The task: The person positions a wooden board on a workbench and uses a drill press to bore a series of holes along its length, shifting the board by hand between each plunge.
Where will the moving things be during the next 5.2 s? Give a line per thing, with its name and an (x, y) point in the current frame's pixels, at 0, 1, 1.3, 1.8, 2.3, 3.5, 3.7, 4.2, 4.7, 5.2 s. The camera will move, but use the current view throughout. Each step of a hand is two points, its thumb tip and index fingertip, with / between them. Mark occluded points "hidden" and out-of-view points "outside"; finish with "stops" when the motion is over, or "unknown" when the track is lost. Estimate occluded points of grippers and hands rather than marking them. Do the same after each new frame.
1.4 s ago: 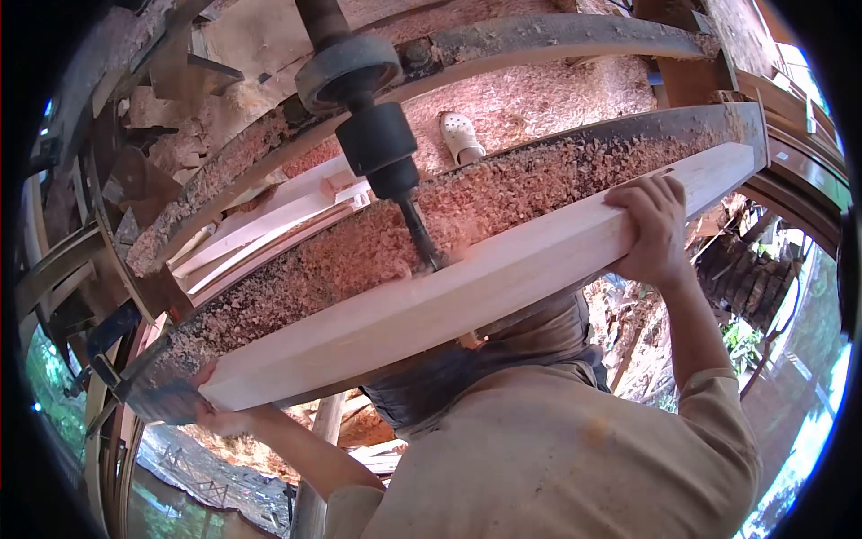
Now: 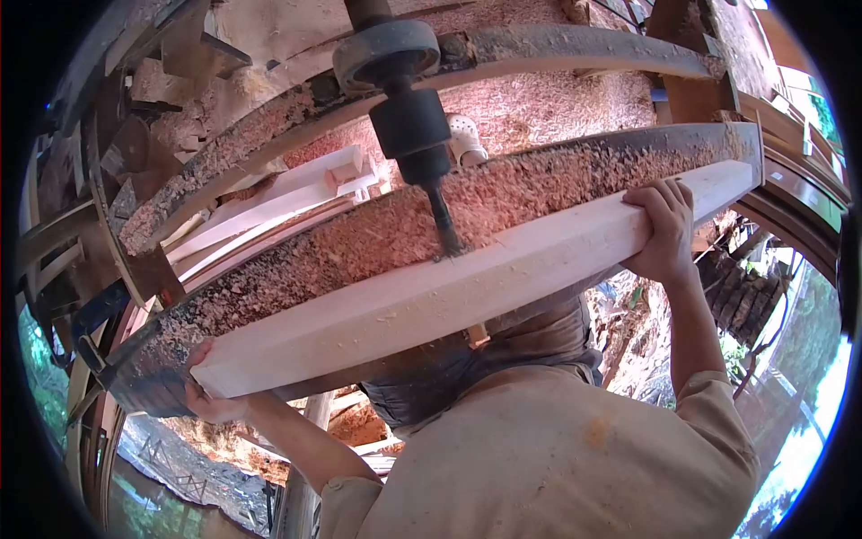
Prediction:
long pale wooden board: (465, 286) (479, 287) (464, 287) (484, 280) (473, 287) (473, 284) (503, 270) (504, 267) (504, 266) (489, 270)
left hand: (188, 379)/(200, 345) (197, 389)/(204, 363) (187, 379)/(195, 349) (188, 383)/(196, 350) (192, 387)/(200, 351) (183, 380)/(191, 348) stops
right hand: (616, 232)/(631, 197) (620, 239)/(631, 205) (611, 235)/(626, 200) (618, 231)/(630, 195) (617, 233)/(628, 199) (614, 235)/(627, 202) (618, 238)/(629, 204) (595, 250)/(602, 205) (586, 250)/(602, 205) (583, 250)/(599, 205)

